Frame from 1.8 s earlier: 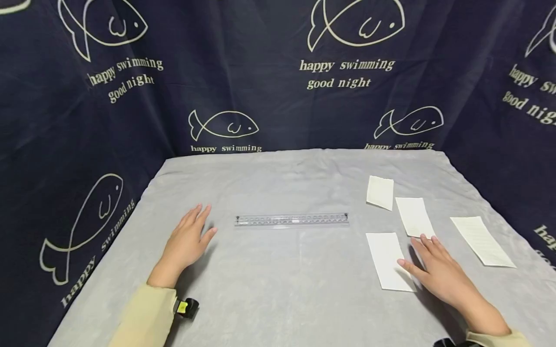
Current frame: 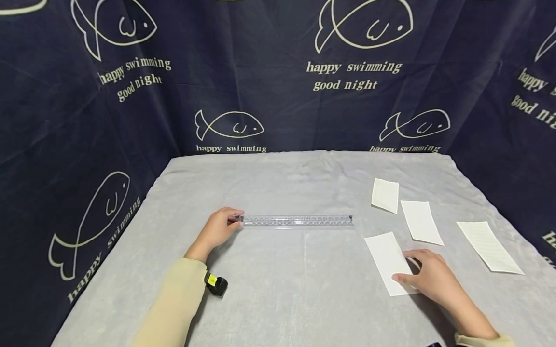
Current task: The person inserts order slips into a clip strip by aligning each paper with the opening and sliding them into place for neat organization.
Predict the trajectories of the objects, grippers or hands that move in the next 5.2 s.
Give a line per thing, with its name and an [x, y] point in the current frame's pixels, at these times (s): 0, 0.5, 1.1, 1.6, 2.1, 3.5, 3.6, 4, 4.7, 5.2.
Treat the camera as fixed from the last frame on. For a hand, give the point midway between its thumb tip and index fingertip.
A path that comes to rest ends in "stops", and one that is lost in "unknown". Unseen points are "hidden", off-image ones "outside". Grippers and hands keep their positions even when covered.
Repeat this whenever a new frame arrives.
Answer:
white paper order slip: [391, 263] [391, 263] [388, 258] [388, 248] [380, 244] [356, 244] [354, 244] [343, 246] [330, 244] [322, 243]
right hand: [406, 268] [410, 263] [404, 258] [408, 253] [399, 250] [374, 249] [372, 249] [361, 251] [346, 250] [340, 248]

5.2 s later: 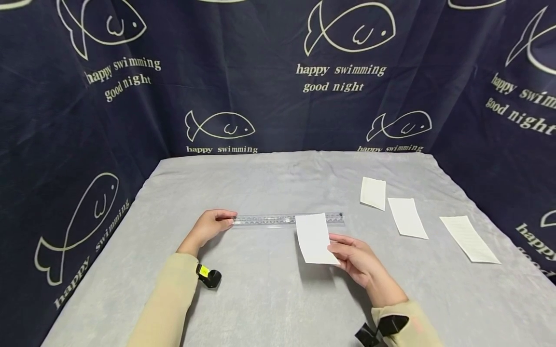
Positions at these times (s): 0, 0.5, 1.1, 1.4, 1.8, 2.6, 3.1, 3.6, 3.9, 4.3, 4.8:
white paper order slip: [314, 239] [303, 239] [288, 236] [282, 236] [275, 237] [262, 238] [254, 239] [248, 240] [248, 238] stops
right hand: [331, 244] [321, 242] [305, 241] [301, 241] [293, 243] [279, 244] [271, 247] [265, 248] [264, 246] [264, 243] [262, 240]

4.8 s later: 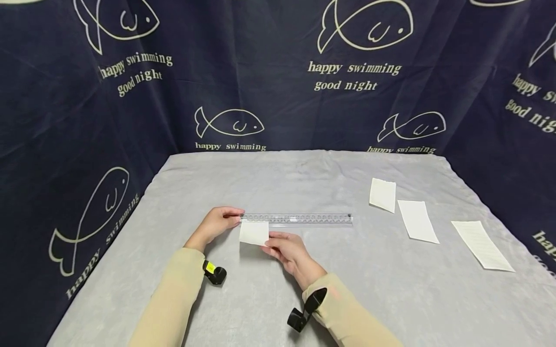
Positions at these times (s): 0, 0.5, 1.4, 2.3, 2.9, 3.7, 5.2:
white paper order slip: [255, 232] [254, 231] [255, 233] [254, 236] [258, 232] [264, 232] [272, 232]
right hand: [270, 239] [269, 238] [270, 240] [267, 241] [272, 240] [278, 240] [287, 240]

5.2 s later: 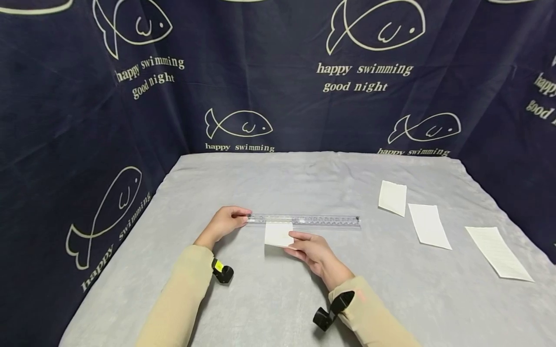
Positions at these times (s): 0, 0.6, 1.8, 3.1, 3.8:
white paper order slip: [279, 232] [282, 233] [288, 233] [293, 232] [297, 232]
right hand: [294, 241] [297, 242] [304, 241] [310, 240] [313, 240]

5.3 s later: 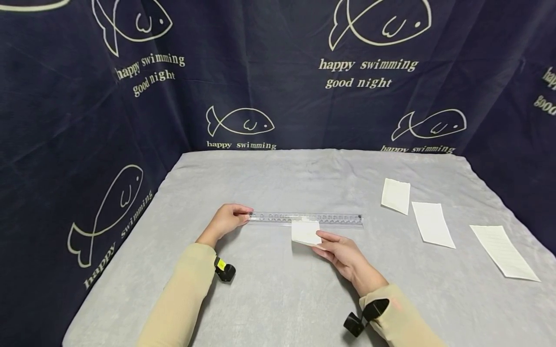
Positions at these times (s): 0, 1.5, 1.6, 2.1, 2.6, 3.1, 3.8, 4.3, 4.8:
white paper order slip: [306, 231] [317, 231] [319, 231] [323, 231] [326, 231] [329, 232] [335, 232] [340, 232] [344, 233]
right hand: [324, 240] [336, 240] [338, 240] [342, 241] [344, 240] [348, 240] [353, 241] [356, 240] [360, 240]

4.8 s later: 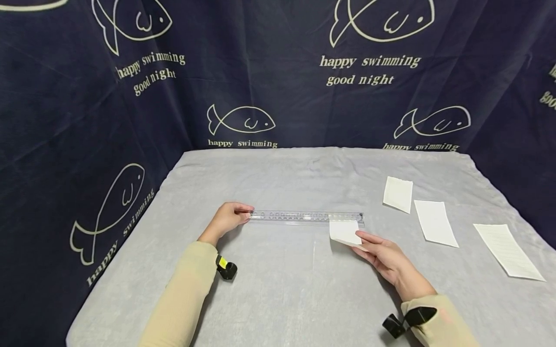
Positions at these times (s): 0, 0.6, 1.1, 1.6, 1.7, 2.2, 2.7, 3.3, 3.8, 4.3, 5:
white paper order slip: [345, 231] [347, 231] [349, 231] [349, 232] [349, 231] [351, 237] stops
right hand: [361, 239] [366, 240] [367, 240] [368, 240] [368, 240] [369, 241] [378, 238] [393, 228] [422, 224] [445, 225] [478, 228]

